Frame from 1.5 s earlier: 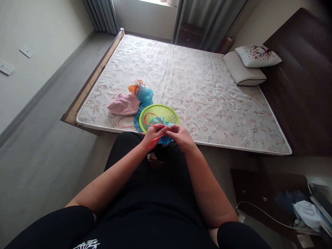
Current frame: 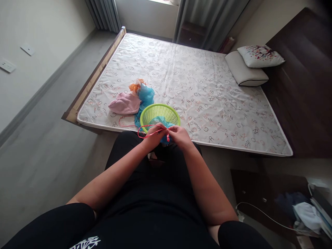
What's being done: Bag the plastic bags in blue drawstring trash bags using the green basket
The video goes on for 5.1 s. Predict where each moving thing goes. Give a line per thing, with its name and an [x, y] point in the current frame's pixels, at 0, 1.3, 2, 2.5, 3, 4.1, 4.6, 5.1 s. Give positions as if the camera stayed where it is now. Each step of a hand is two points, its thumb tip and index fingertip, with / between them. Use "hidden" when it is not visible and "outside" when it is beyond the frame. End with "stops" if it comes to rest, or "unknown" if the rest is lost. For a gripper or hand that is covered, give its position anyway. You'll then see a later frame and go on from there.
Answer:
left hand: [168, 130]/[166, 132] [167, 129]/[164, 130] [161, 126]/[159, 128] [159, 125]/[158, 126] unknown
right hand: [165, 131]/[167, 131] [165, 129]/[167, 131] [180, 123]/[182, 124] [177, 127]/[178, 131] [175, 130]/[177, 129] [191, 120]/[194, 123] [190, 127]/[192, 127] [176, 133]/[175, 131]

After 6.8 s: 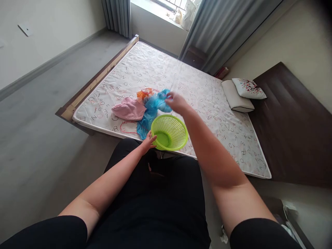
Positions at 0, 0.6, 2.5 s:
filled blue drawstring trash bag: [162, 102] [169, 108] [169, 108]
empty blue drawstring trash bag: [147, 119] [147, 119] [133, 108]
green plastic basket: [169, 132] [177, 129] [180, 128]
pink cloth: [129, 109] [129, 109] [133, 84]
left hand: [157, 135]/[154, 128] [166, 132]/[161, 125] [134, 65]/[134, 64]
right hand: [166, 100]/[167, 97] [181, 146]/[187, 138] [193, 154]/[190, 150]

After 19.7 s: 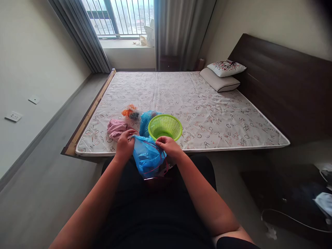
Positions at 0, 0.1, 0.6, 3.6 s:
empty blue drawstring trash bag: [148, 156] [147, 156] [151, 152] [167, 136]
left hand: [133, 137]/[136, 132] [131, 137]/[132, 133] [150, 143]/[140, 127] [162, 130]/[163, 132]
right hand: [154, 143]/[156, 144] [156, 141]/[157, 141] [155, 139]/[156, 138] [171, 134]/[169, 135]

